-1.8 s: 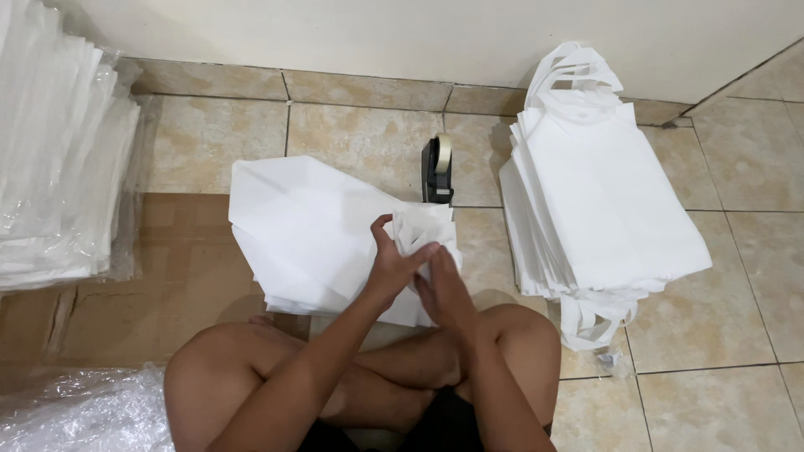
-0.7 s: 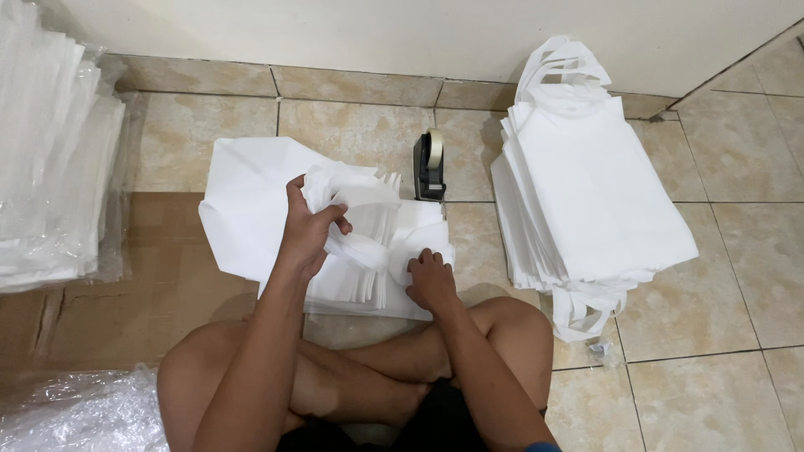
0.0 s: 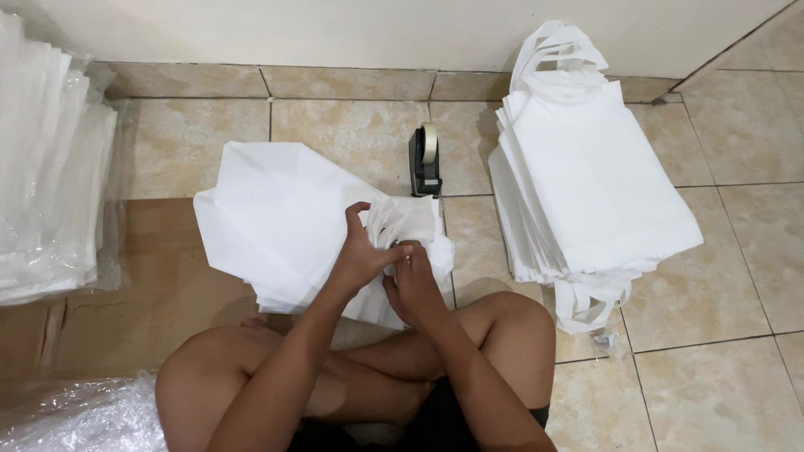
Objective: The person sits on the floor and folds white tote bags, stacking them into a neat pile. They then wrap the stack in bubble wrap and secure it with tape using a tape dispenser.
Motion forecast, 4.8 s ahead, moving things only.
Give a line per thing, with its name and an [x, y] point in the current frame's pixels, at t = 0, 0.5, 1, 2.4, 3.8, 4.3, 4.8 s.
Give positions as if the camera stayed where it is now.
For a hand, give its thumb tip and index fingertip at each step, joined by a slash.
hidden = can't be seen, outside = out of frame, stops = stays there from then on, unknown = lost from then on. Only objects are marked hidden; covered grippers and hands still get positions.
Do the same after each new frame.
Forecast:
stack of white tote bags: [317, 232] [325, 234] [318, 233] [324, 235] [365, 248] [364, 255] [370, 257]
left hand: [408, 249]/[369, 212] [310, 215]/[285, 175] [301, 211]/[271, 170] [432, 256]/[429, 230] [285, 220]/[250, 193] [281, 263]/[253, 224] [341, 213]/[337, 183]
right hand: [390, 272]/[390, 251] [473, 234]/[472, 225] [404, 270]/[413, 250] [418, 254]/[410, 241] [457, 238]/[455, 238] [468, 236]/[483, 233] [474, 240]/[478, 231]

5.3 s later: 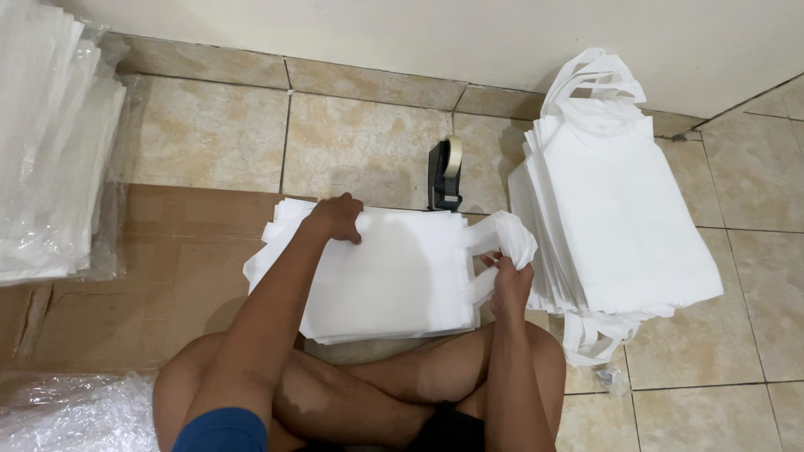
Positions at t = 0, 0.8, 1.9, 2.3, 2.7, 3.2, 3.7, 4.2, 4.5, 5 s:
stack of white tote bags: [382, 272] [380, 269] [374, 271] [376, 271] [371, 271] [373, 269] [368, 266] [370, 272] [363, 266] [341, 253]
left hand: [360, 242]/[362, 213] [354, 216]/[340, 187] [296, 262]/[275, 243] [305, 265]/[290, 247] [307, 264]/[292, 244] [307, 266]/[307, 232] [300, 258]/[315, 243] [293, 271]/[316, 234] [292, 248]/[315, 218] [245, 238]/[237, 227]
right hand: [500, 262]/[501, 251] [504, 245]/[495, 242] [505, 252]/[495, 249] [490, 259]/[486, 260] [425, 278]/[434, 271] [438, 266]/[470, 218] [433, 257]/[418, 201] [436, 263]/[434, 230] [455, 259]/[458, 215] [402, 216]/[403, 217]

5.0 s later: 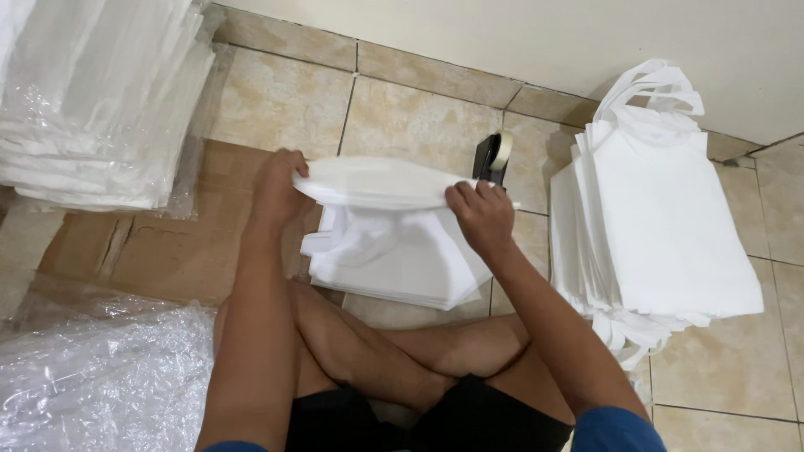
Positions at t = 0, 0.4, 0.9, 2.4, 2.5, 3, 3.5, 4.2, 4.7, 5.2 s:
stack of white tote bags: [392, 220] [401, 233] [402, 236] [407, 244] [406, 245] [409, 245] [408, 244] [410, 244] [401, 247] [380, 257]
left hand: [308, 195]/[305, 183] [320, 260]/[332, 243] [323, 225]/[308, 191] [329, 210]/[322, 197] [329, 209]/[321, 197] [335, 207]/[324, 197] [329, 217]/[315, 205] [331, 211]/[312, 191] [328, 190]/[324, 176] [132, 312]/[117, 298]
right hand: [453, 194]/[454, 194] [458, 268]/[452, 267] [441, 294]/[448, 279] [466, 246]/[487, 248] [468, 248]/[495, 245] [470, 244]/[494, 245] [478, 243]/[497, 244] [475, 238]/[506, 234] [459, 219]/[477, 207] [171, 322]/[151, 307]

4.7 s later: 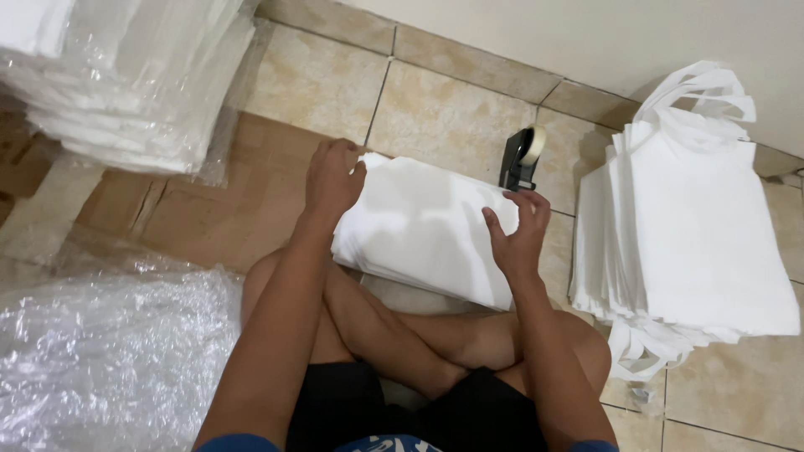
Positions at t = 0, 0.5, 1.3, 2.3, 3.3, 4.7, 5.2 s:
clear plastic bag: hidden hidden [44, 382] [24, 396] [356, 251] [381, 166] [352, 156]
left hand: [357, 165]/[354, 151] [161, 266]/[148, 251] [211, 354]/[203, 351] [99, 347]/[98, 354] [495, 268]/[494, 246] [375, 184]/[386, 172] [428, 286]/[416, 288]
right hand: [487, 206]/[506, 194] [198, 278]/[179, 262] [206, 297]/[180, 287] [116, 297]/[133, 273] [500, 258]/[509, 245] [441, 221]/[445, 207] [495, 236]/[490, 240]

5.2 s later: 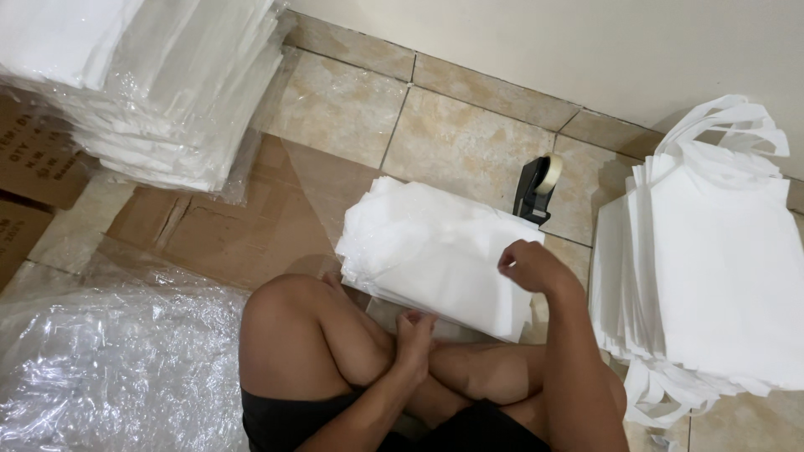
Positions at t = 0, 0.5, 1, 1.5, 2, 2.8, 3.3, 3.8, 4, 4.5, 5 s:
stack of white tote bags: [440, 257] [436, 259] [435, 255] [435, 255] [433, 256] [432, 257] [448, 253] [454, 247] [460, 242] [519, 220] [538, 205]
clear plastic bag: [377, 201] [377, 201] [377, 201] [377, 201] [377, 201] [377, 201] [377, 201] [353, 186] [362, 179] [369, 152] [371, 149]
left hand: [435, 313]/[423, 313] [424, 291]/[410, 290] [428, 279]/[417, 283] [422, 279]/[414, 274] [417, 280]/[410, 277] [434, 265]/[448, 279] [462, 279]/[448, 277] [367, 244]/[359, 231] [377, 208]/[372, 210] [401, 181]/[398, 176] [426, 197]/[426, 184]
right hand: [505, 265]/[500, 268] [477, 233]/[473, 199] [467, 234]/[462, 207] [464, 231]/[456, 210] [464, 234]/[452, 210] [451, 318]/[446, 244] [461, 281]/[459, 236] [472, 276]/[465, 226] [476, 270]/[473, 222] [523, 264]/[556, 213] [523, 257]/[556, 210]

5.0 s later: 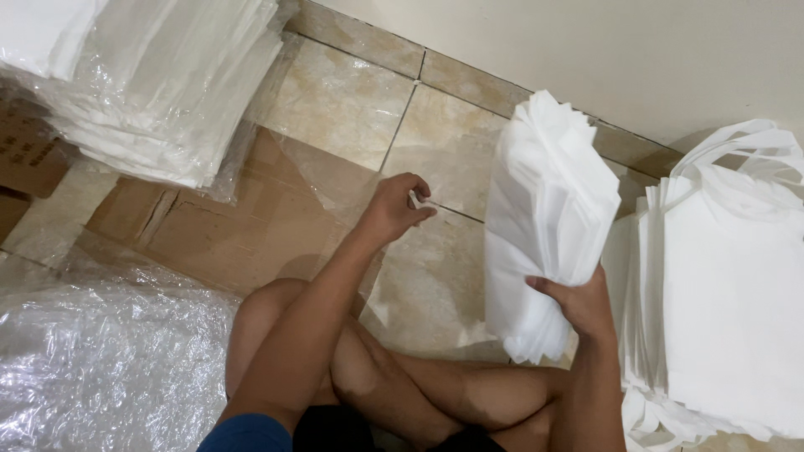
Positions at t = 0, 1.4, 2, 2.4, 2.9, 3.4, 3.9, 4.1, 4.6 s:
stack of white tote bags: [548, 232] [474, 249] [524, 254] [511, 255] [479, 240] [418, 180] [438, 181] [436, 183] [446, 194]
clear plastic bag: [371, 163] [370, 201] [360, 199] [350, 196] [377, 206] [424, 187] [439, 197] [443, 196] [446, 208]
left hand: [428, 212]/[428, 198] [391, 177]/[394, 160] [411, 208]/[427, 175] [400, 225]/[440, 181] [445, 225]/[473, 207] [499, 355]/[525, 370] [439, 192]/[409, 166] [431, 186]/[396, 182] [417, 191]/[384, 196]
right hand: [527, 285]/[566, 235] [476, 299]/[491, 247] [545, 300]/[554, 249] [524, 295]/[528, 255] [483, 281]/[497, 226] [411, 211]/[458, 170] [430, 194]/[476, 160] [417, 185]/[484, 146] [442, 227]/[456, 199]

